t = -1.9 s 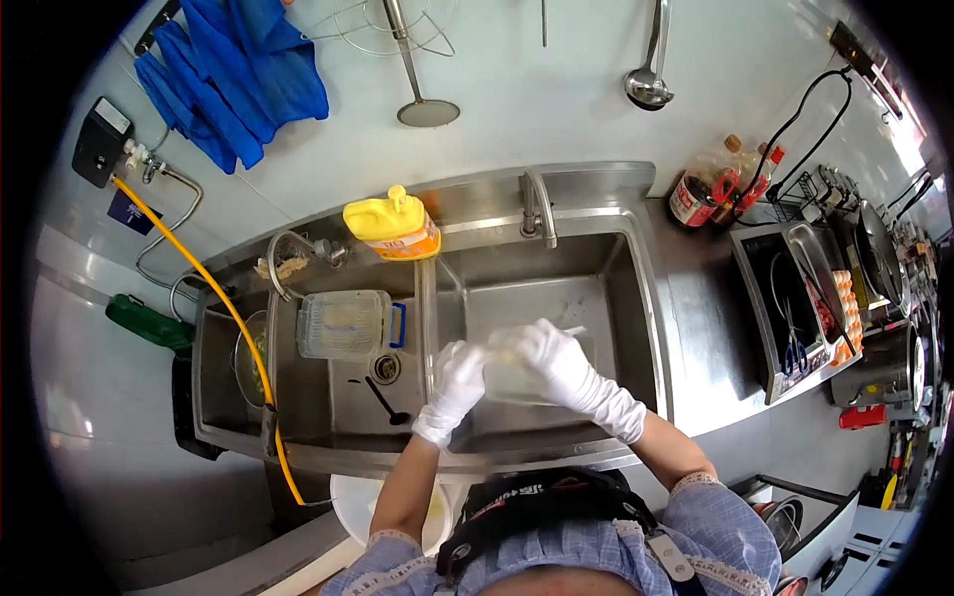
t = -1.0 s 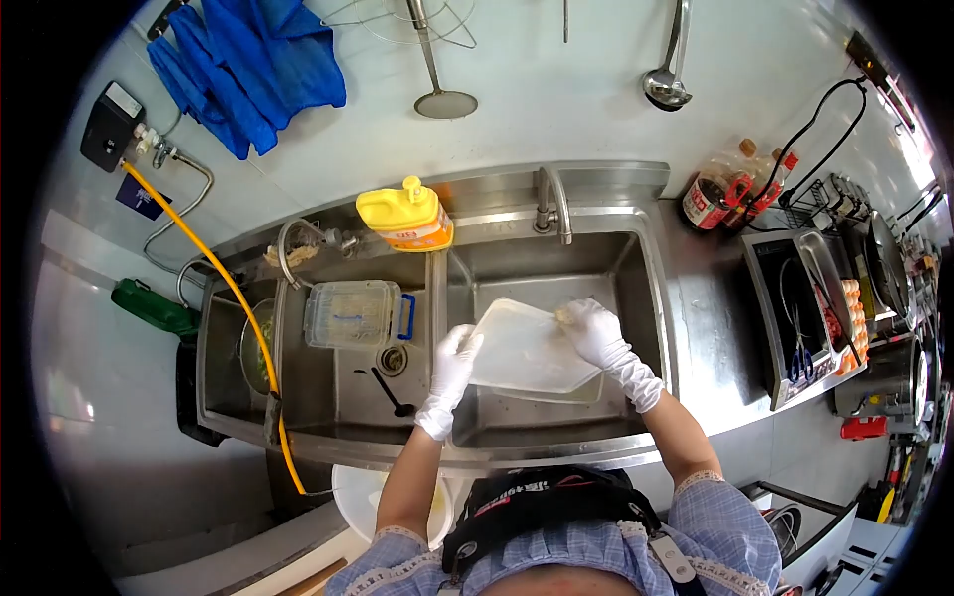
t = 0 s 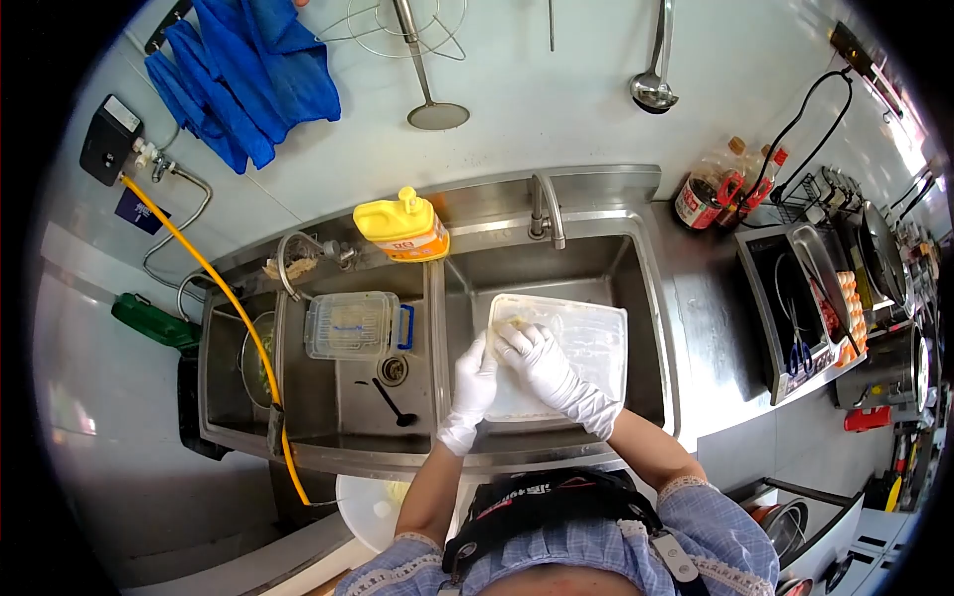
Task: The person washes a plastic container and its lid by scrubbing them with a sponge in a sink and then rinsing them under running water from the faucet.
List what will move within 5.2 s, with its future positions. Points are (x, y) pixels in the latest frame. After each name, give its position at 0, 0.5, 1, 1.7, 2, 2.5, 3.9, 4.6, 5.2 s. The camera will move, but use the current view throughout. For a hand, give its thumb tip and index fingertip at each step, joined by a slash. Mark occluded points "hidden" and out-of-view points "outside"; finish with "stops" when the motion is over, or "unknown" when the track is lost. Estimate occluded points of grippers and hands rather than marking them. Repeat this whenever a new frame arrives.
translucent white plastic lid: (558, 358) (568, 367) (537, 358) (512, 339) (506, 324) (515, 327) (527, 351) (505, 337) (526, 395)
beige scrubbing sponge: (510, 331) (548, 316) (561, 306) (542, 362) (502, 403) (499, 368) hidden (553, 305) (584, 360)
left hand: (494, 350)/(490, 329) (507, 357)/(504, 336) (501, 354)/(498, 342) (483, 345)/(466, 339) (493, 370)/(504, 367) (499, 394)/(488, 356) (503, 405)/(502, 367) (490, 386)/(481, 351) (515, 408)/(516, 393)
right hand: (514, 363)/(500, 340) (541, 333)/(536, 309) (562, 331)/(552, 295) (548, 373)/(541, 352) (511, 418)/(501, 396) (521, 373)/(510, 351) (540, 324)/(539, 297) (542, 334)/(544, 308) (583, 359)/(584, 351)

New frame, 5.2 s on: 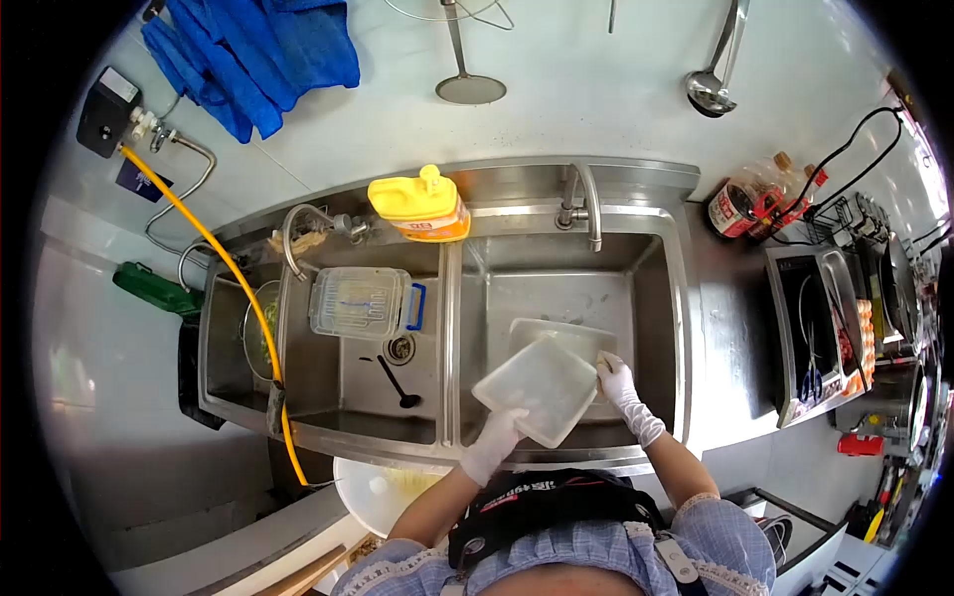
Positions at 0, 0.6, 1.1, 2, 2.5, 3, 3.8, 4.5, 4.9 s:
beige scrubbing sponge: (602, 364) (505, 392) (383, 321) (386, 313) stops
left hand: (527, 408)/(528, 391) (495, 385)/(497, 379) (370, 326)/(374, 321) (538, 280)/(546, 292) (561, 268)/(569, 279) (586, 264)/(586, 270) (594, 255)/(589, 259) (576, 230)/(590, 241) (508, 392)/(505, 394)
right hand: (600, 361)/(601, 352) (508, 368)/(498, 369) (543, 332)/(538, 343) (580, 208)/(571, 213) (583, 211)/(574, 216) (584, 211)/(575, 216) (563, 269)/(566, 260) (588, 247)/(586, 237) (578, 383)/(576, 389)

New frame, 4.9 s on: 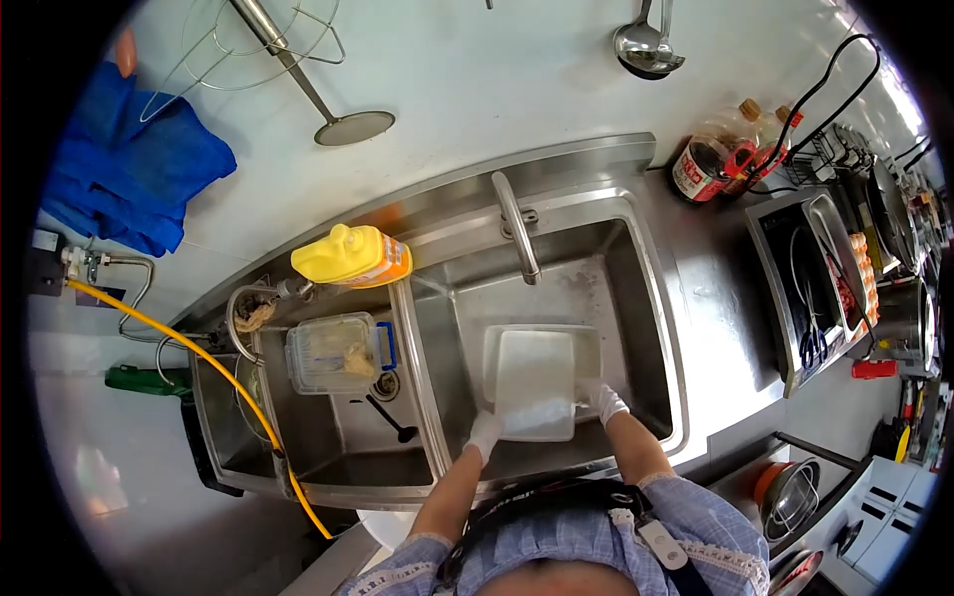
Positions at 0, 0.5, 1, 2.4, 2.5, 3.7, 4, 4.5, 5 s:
translucent white plastic lid: (535, 384) (540, 365) (560, 324) (536, 323) (506, 337) (553, 346) (515, 329) (506, 381) (554, 378)
left hand: (496, 413)/(494, 413) (508, 425)/(509, 420) (517, 385)/(515, 380) (491, 383)/(493, 381) (474, 403)/(474, 399) (498, 358)/(496, 347) (462, 354)/(461, 344) (456, 393)/(458, 383) (504, 371)/(507, 361)
right hand: (569, 381)/(568, 388) (583, 378)/(581, 374) (606, 345)/(603, 334) (587, 340)/(581, 332) (561, 330)/(562, 322) (597, 332)/(587, 324) (564, 293)/(550, 288) (556, 347)/(550, 345) (615, 356)/(611, 365)

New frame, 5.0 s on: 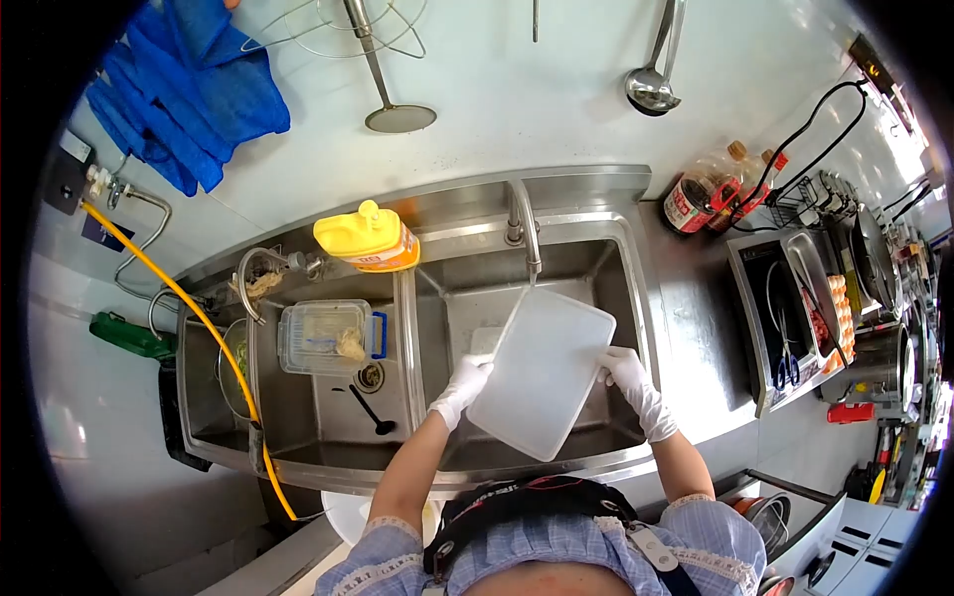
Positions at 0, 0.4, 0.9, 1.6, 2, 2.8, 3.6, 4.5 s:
translucent white plastic lid: (540, 372) (569, 332) (546, 283) (501, 330) (525, 342) (561, 341) (542, 336) (533, 311)
left hand: (493, 364)/(496, 356) (508, 331)/(515, 319) (484, 295)/(487, 279) (485, 396)/(487, 376) (462, 372)/(451, 353) (499, 327)/(501, 316) (498, 317)/(495, 304) (505, 288)/(506, 279)
right hand: (598, 356)/(594, 364) (624, 330)/(618, 333) (605, 284)/(598, 285) (531, 302)/(529, 301) (569, 337)/(560, 322) (605, 377)/(606, 361) (597, 357)/(599, 344) (547, 285)/(545, 283)

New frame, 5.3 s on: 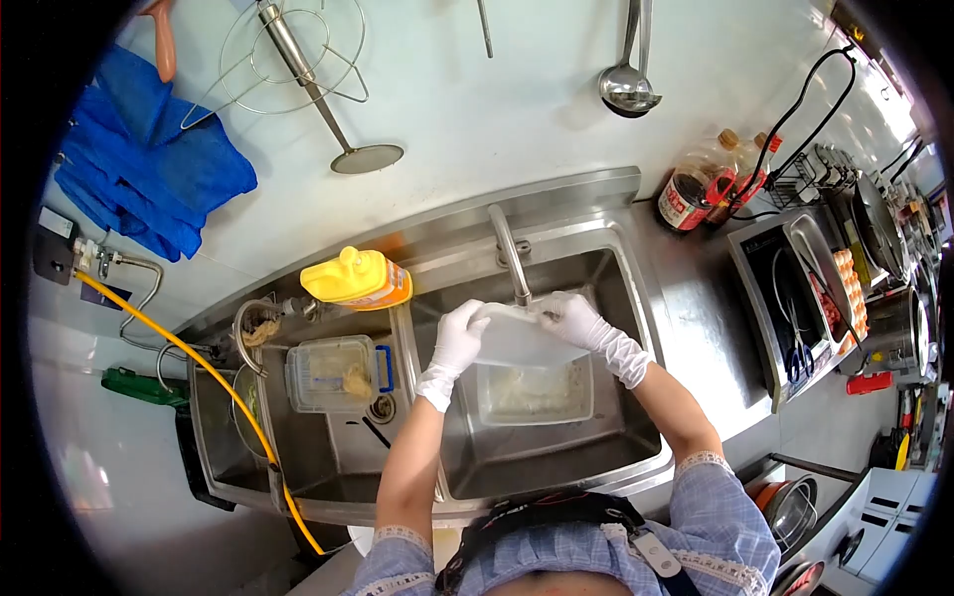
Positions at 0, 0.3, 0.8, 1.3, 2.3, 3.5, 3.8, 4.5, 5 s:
translucent white plastic lid: (525, 337) (529, 339) (524, 338) (530, 342) (536, 343) (394, 444) (383, 459) (374, 473) (408, 493)
translucent white plastic container: (535, 387) (535, 387) (535, 387) (535, 387) (535, 387) (545, 361) (533, 344) (546, 336) (544, 359)
left hand: (487, 320)/(486, 312) (494, 321)/(493, 312) (480, 327)/(478, 319) (490, 332)/(486, 322) (497, 295)/(501, 292) (346, 452)/(349, 443) (342, 461)/(344, 452) (337, 474)/(339, 466) (340, 500)/(349, 493)
right hand: (540, 317)/(538, 312) (527, 312)/(528, 307) (564, 326)/(562, 316) (554, 334)/(549, 318) (517, 293)/(512, 285) (581, 392)/(584, 390) (560, 346)/(564, 343) (559, 366)/(553, 358) (591, 368)/(606, 370)

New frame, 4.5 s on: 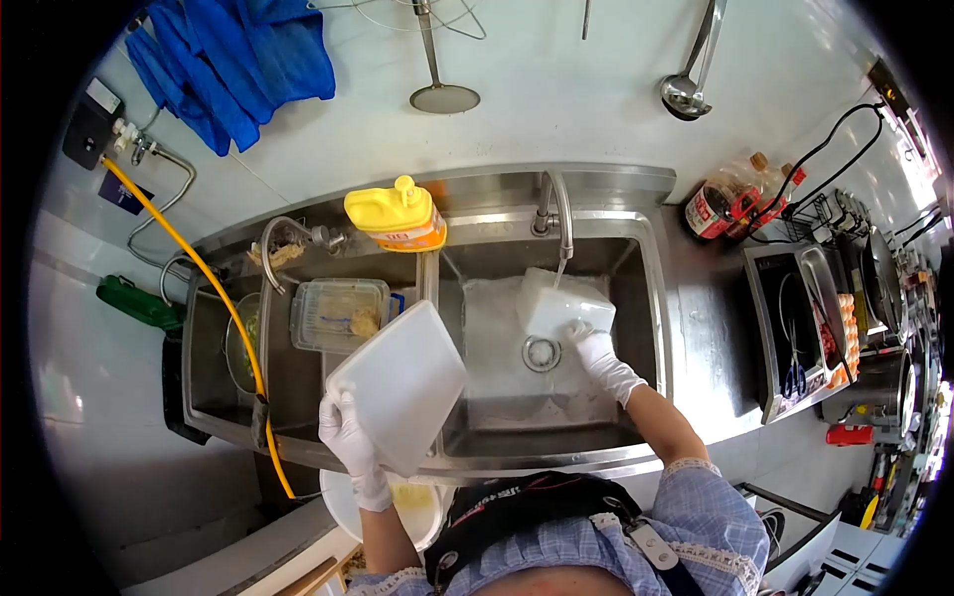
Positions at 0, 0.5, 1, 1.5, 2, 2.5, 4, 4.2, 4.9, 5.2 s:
translucent white plastic lid: (398, 387) (410, 432) (411, 452) (406, 477) (422, 463) stops
translucent white plastic container: (566, 307) (563, 326) (559, 318) (562, 313) (561, 324) (561, 346) (600, 323) (594, 325) (551, 323) (547, 318)
left hand: (345, 395)/(349, 386) (332, 434)/(342, 430) (347, 468)/(349, 461) (342, 467)/(338, 457) (374, 429)/(360, 422) (514, 365)/(505, 356) (549, 348)/(548, 330) (555, 349)/(549, 322) (544, 356)/(548, 321) (546, 351)/(547, 313)
right hand: (574, 338)/(569, 329) (606, 342)/(619, 346) (618, 339)/(627, 343) (619, 344)/(624, 346) (605, 369)/(609, 362) (598, 403)/(598, 407) (542, 324)/(536, 300) (544, 305)/(539, 306) (578, 284)/(559, 280) (563, 288)/(540, 292)

